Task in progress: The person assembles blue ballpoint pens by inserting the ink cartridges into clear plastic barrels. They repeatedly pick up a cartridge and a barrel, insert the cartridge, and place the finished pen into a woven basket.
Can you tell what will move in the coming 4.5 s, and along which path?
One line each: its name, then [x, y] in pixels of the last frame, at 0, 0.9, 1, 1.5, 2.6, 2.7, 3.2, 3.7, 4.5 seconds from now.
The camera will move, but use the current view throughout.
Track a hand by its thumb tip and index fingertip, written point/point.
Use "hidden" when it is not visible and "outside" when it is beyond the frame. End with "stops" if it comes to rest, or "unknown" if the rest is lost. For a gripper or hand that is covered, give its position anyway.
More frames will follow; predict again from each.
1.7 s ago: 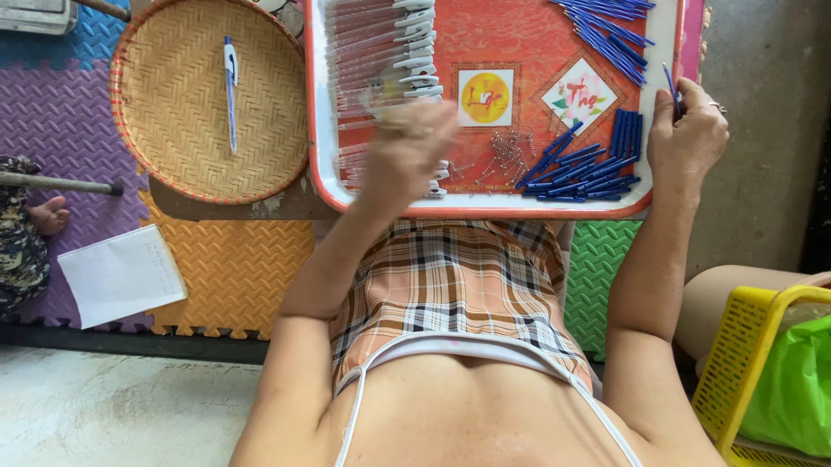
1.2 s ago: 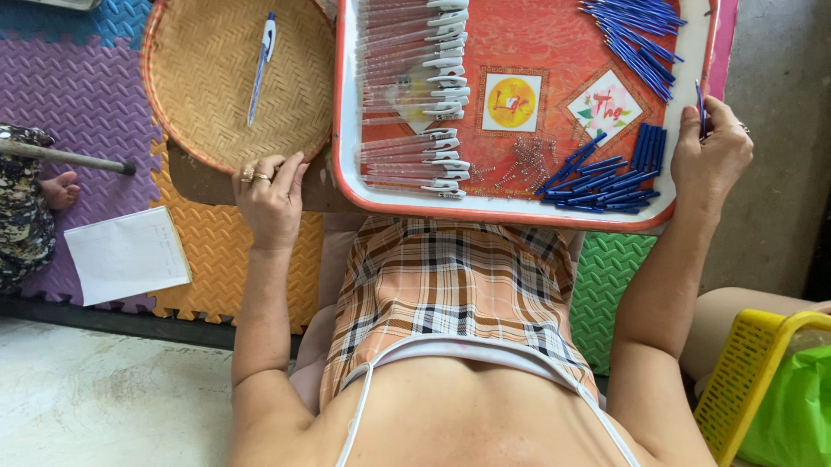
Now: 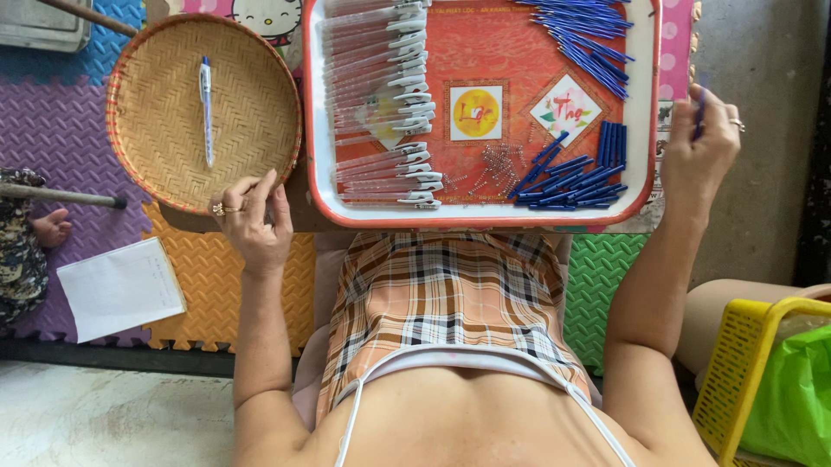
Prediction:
thin blue ink cartridge: [699, 110] [699, 166] [696, 165] [690, 171] [619, 184] [598, 196] [616, 232] [578, 229] [525, 217]
bunch of blue ink cartridges: [593, 61] [605, 64] [596, 85] [591, 93] [573, 97] stops
small metal spring: hidden hidden hidden hidden hidden [498, 198] [488, 217] [495, 230] [481, 221]
left hand: [277, 184]/[275, 175] [593, 65]/[603, 66] [581, 79]/[587, 87] [540, 61]/[551, 76] [488, 177]/[502, 164] [498, 206]/[505, 184] [490, 225]/[480, 212] [488, 234]/[482, 222] [492, 222]/[482, 183]
right hand: [685, 101]/[692, 89] [699, 171]/[661, 162] [696, 172]/[660, 162] [692, 170]/[663, 158] [613, 187]/[606, 166] [605, 202]/[608, 183] [621, 231]/[609, 216] [576, 226]/[592, 224] [539, 220]/[530, 210]

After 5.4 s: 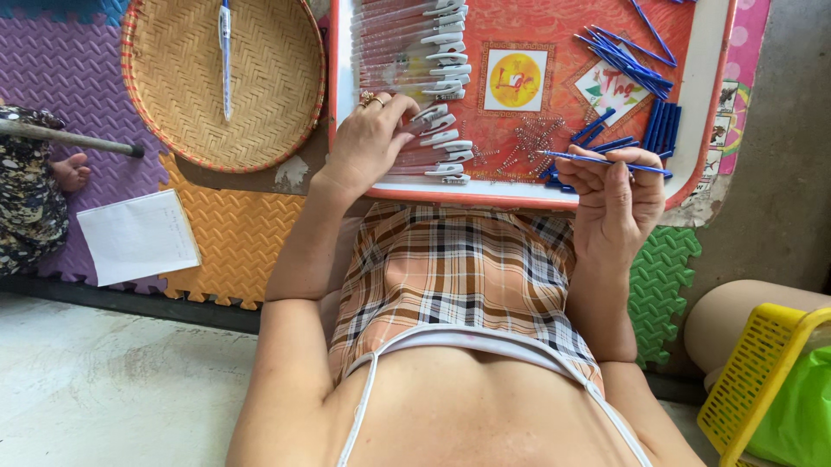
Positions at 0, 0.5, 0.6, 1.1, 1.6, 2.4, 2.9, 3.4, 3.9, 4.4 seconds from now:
thin blue ink cartridge: [605, 162] [578, 166] [575, 166] [548, 161] [533, 152] hidden hidden hidden hidden hidden
small metal spring: [552, 154] [523, 161] [521, 162] hidden hidden hidden hidden hidden hidden hidden
clear pen barrel with white clip: [413, 123] [455, 152] [457, 154] [461, 166] [482, 164] [458, 154] [498, 153] [507, 150] [507, 176] [511, 184]
dark blue pen plunger: hidden hidden hidden hidden hidden hidden [594, 150] [552, 164] [631, 157] [624, 159]
left hand: [407, 138]/[414, 113] [448, 155]/[466, 142] [451, 157]/[467, 145] [463, 170]/[476, 158] [480, 170]/[497, 153] [457, 162]/[470, 137] [499, 164]/[513, 142] [525, 160]/[532, 142] [509, 186]/[527, 159] [510, 196]/[527, 168]
right hand: [625, 170]/[618, 157] [597, 173]/[590, 161] [591, 171]/[584, 161] [552, 165]/[547, 155] [534, 156]/[542, 115] [632, 112]/[626, 123] [574, 176]/[583, 149] [563, 171]/[558, 154] [675, 161]/[669, 142] [653, 156]/[650, 136]

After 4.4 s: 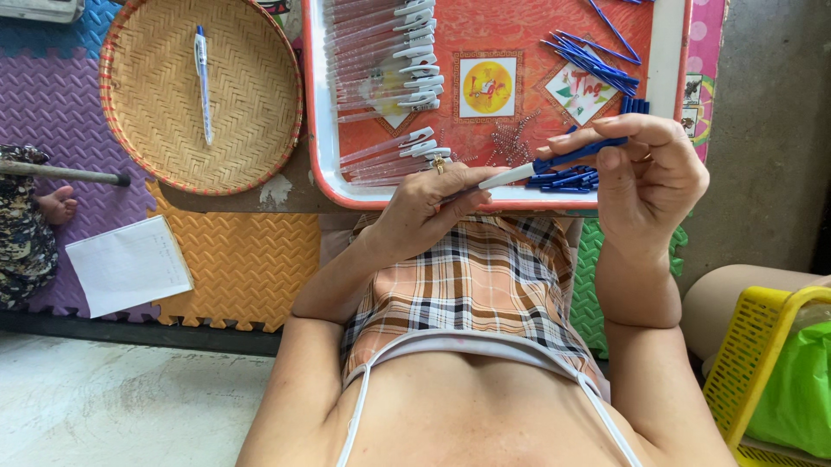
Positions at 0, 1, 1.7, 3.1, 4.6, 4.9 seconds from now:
clear pen barrel with white clip: [482, 185] [490, 185] [511, 193] [518, 197] [494, 175] [490, 168]
dark blue pen plunger: [580, 153] [553, 138] [573, 128] [579, 138] hidden [547, 136]
left hand: [481, 197]/[496, 169] [485, 204]/[504, 183] [495, 218]/[529, 189] [507, 221]/[542, 189] [481, 185]/[500, 163] [480, 177]/[498, 163]
right hand: [606, 149]/[603, 129] [554, 135]/[546, 132] [584, 143]/[588, 107] [598, 154]/[584, 127] [556, 135]/[488, 157] [477, 183]/[481, 135]

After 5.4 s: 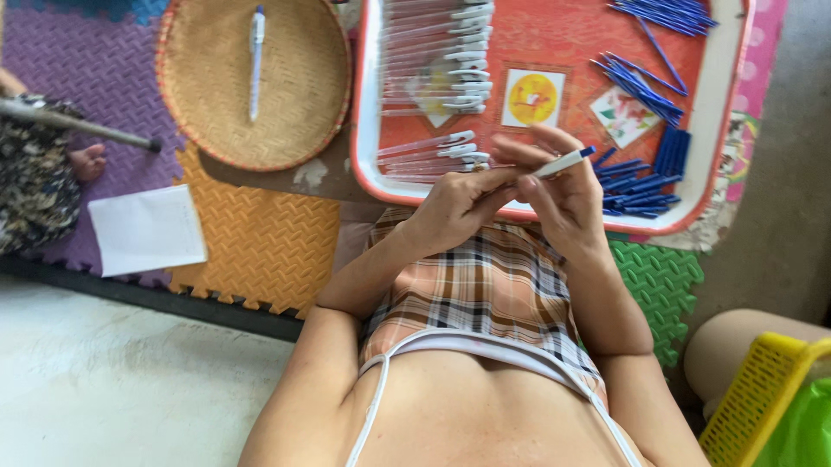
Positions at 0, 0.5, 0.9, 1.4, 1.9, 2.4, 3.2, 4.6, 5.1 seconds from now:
clear pen barrel with white clip: [535, 174] [263, 51] [238, 48] [226, 58] stops
dark blue pen plunger: [587, 152] [440, 91] [341, 49] [235, 5] stops
thin blue ink cartridge: hidden hidden hidden hidden hidden [648, 67] [653, 138] [668, 176] [675, 217]
left hand: [514, 189]/[530, 174] [270, 68]/[253, 45] [239, 70]/[229, 41] [406, 78]/[405, 48] [527, 154]/[550, 148] [521, 150]/[544, 143] [511, 174]/[527, 137] [563, 128]/[570, 121] [567, 187]/[576, 169]
right hand: [518, 181]/[536, 122] [594, 178]/[585, 159] [577, 178]/[566, 165] [635, 203]/[640, 162] [676, 92]/[671, 74] [673, 93]/[667, 74] [643, 166]/[655, 146] [688, 193]/[682, 176] [728, 241]/[709, 220]

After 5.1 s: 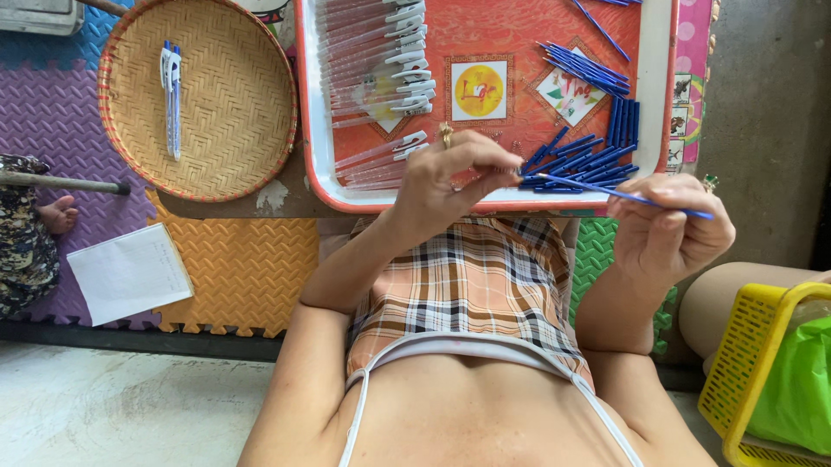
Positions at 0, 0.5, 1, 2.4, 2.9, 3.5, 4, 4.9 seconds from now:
thin blue ink cartridge: [623, 196] [601, 201] [564, 195] [538, 179] [493, 205] hidden hidden hidden
small metal spring: [519, 171] [513, 186] [513, 199] hidden hidden hidden hidden hidden
clear pen barrel with white clip: hidden hidden hidden [431, 162] [441, 225] [431, 210] [429, 192] [456, 170]
left hand: [514, 182]/[518, 163] [508, 190]/[515, 179] [525, 203]/[524, 196] [426, 165]/[430, 162] [442, 232]/[446, 214] [429, 216]/[430, 200] [420, 197]/[428, 187] [491, 189]/[485, 167]
right hand: [674, 214]/[656, 194] [645, 215]/[627, 200] [604, 192]/[584, 184] [570, 192]/[558, 178] [484, 211]/[494, 177] [518, 172]/[511, 158] [598, 148]/[595, 150] [514, 202]/[516, 192]

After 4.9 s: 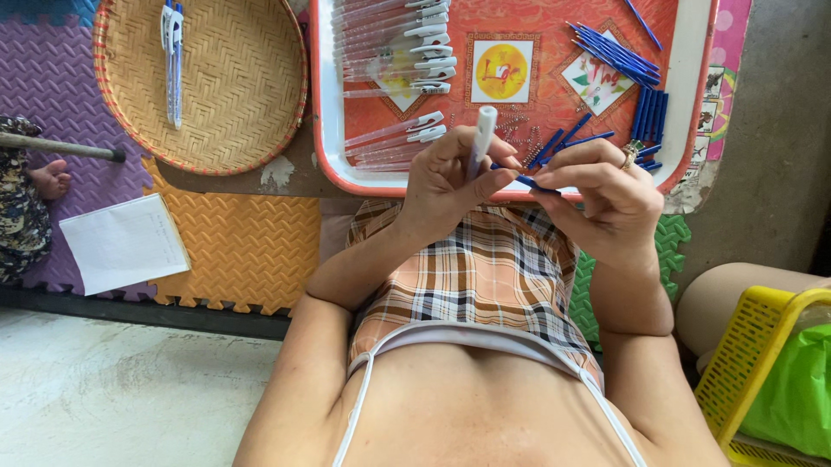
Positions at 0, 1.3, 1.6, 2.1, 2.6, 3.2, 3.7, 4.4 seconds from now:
clear pen barrel with white clip: [476, 153] [497, 211] [505, 212] [513, 203] [527, 191] [527, 194] [532, 190] [539, 188]
dark blue pen plunger: [527, 182] [598, 172] [589, 164] [571, 150] [587, 121] [586, 124] [587, 119] [591, 125]
left hand: [511, 176]/[507, 151] [496, 228]/[511, 196] [504, 230]/[521, 196] [505, 224]/[523, 187] [506, 222]/[533, 181] [507, 224]/[537, 185] [513, 221]/[541, 180] [518, 219]/[542, 178]
right hand: [534, 190]/[539, 180] [629, 162]/[643, 147] [598, 151]/[614, 141] [559, 158]/[574, 134] [588, 157]/[596, 99] [594, 145]/[596, 106] [593, 154]/[593, 101] [574, 188]/[594, 116]

